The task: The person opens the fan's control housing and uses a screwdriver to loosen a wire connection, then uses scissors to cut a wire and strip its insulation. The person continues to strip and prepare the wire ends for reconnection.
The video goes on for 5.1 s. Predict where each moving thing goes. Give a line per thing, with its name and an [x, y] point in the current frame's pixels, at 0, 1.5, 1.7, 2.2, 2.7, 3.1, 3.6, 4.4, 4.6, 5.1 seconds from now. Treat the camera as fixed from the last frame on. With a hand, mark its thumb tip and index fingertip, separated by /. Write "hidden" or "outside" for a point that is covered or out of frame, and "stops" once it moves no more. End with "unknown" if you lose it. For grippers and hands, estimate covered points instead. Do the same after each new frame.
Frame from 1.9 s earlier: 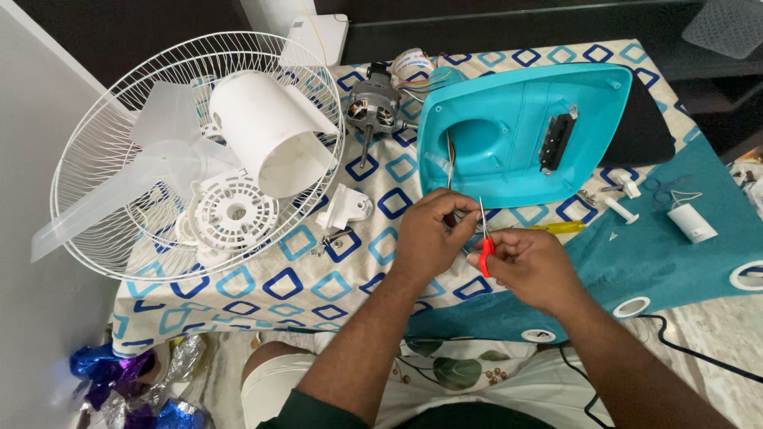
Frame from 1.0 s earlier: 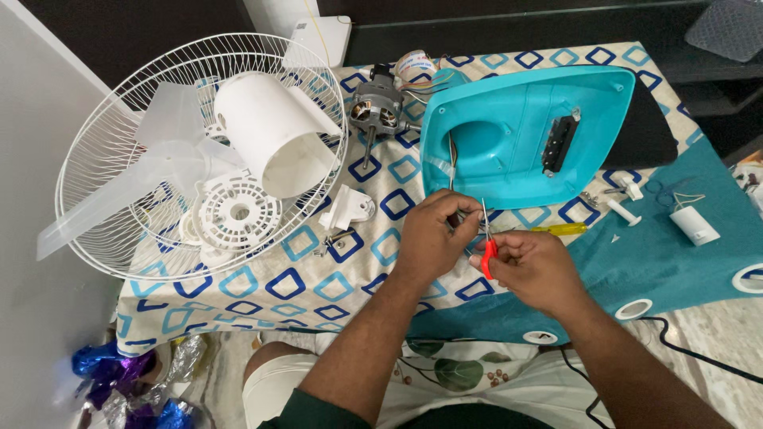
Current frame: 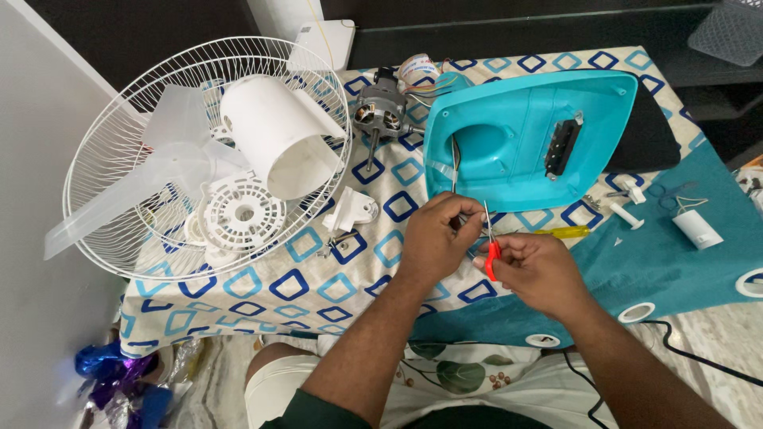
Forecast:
red-handled scissors: [491, 248] [489, 247] [490, 246] [497, 247] [495, 248] [490, 248] [489, 248] [508, 255] [520, 263] [499, 308]
left hand: [482, 218]/[479, 212] [478, 219]/[477, 211] [477, 215]/[476, 210] [476, 210]/[473, 208] [476, 215]/[474, 211] [475, 211]/[469, 208] [472, 211]/[466, 209] [466, 207]/[465, 198] [457, 205]/[457, 189] [466, 253]/[474, 243]
right hand: [479, 264]/[480, 261] [475, 261]/[475, 256] [477, 262]/[477, 255] [485, 259]/[480, 250] [485, 263]/[481, 257] [481, 256]/[479, 259] [480, 253]/[478, 258] [495, 262]/[492, 261] [509, 274]/[503, 272] [488, 327]/[488, 315]

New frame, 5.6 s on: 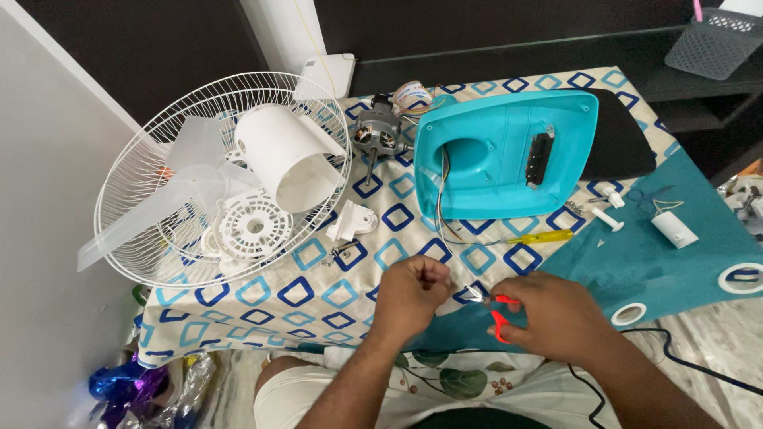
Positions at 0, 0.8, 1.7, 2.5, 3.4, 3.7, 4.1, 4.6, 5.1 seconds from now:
red-handled scissors: [496, 309] [502, 285] [533, 253] [530, 252] [491, 245] stops
bundle of fan wires: [439, 203] [439, 203] [439, 194] [452, 191] stops
left hand: [447, 284]/[448, 277] [463, 262]/[460, 260] [433, 222]/[436, 216] [470, 206]/[467, 202] [468, 207]/[469, 205] [469, 209]/[470, 207] stops
right hand: [499, 332]/[493, 293] [504, 305]/[499, 268] [523, 268]/[522, 250] [519, 266]/[518, 252] [479, 253]/[477, 255] stops

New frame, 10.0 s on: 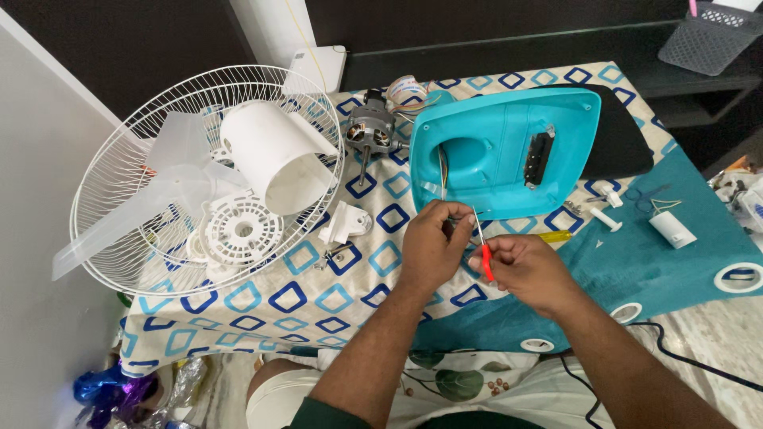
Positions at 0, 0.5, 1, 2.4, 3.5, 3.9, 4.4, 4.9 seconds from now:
right hand: [474, 263]/[472, 260] [472, 259]/[473, 262] [475, 259]/[474, 260] [475, 257]/[474, 260] [474, 253]/[475, 261] [471, 255]/[477, 261] [489, 261]/[498, 233] [486, 264]/[498, 253]

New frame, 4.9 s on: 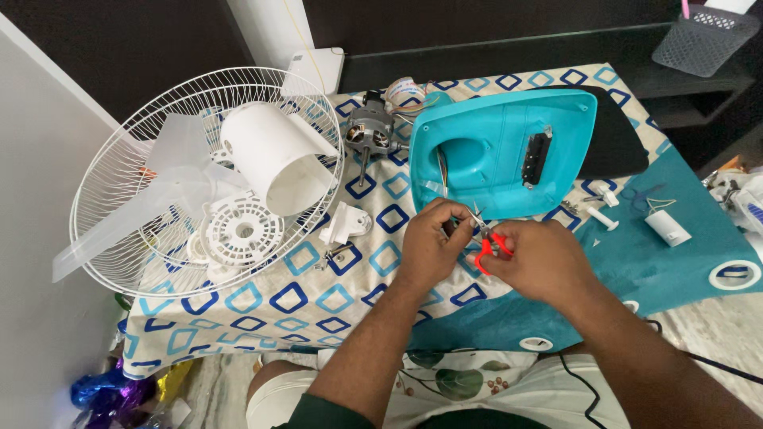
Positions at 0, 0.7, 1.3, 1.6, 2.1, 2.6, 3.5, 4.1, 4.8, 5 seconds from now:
red-handled scissors: [489, 241] [490, 243] [490, 240] [486, 243] [488, 243] [491, 247] [493, 243] [581, 238] [608, 230] [593, 230]
left hand: [472, 223]/[470, 218] [471, 223]/[468, 218] [470, 218]/[472, 216] [472, 222]/[470, 218] [472, 224]/[470, 217] [472, 221]/[470, 218] [453, 215]/[447, 213] [463, 216]/[460, 213] stops
right hand: [486, 263]/[498, 252] [487, 262]/[494, 254] [489, 262]/[492, 249] [483, 264]/[491, 254] [485, 263]/[490, 249] [479, 261]/[479, 258] [480, 240]/[480, 254] [564, 249]/[596, 236] [596, 240]/[627, 234] [593, 238]/[610, 236]

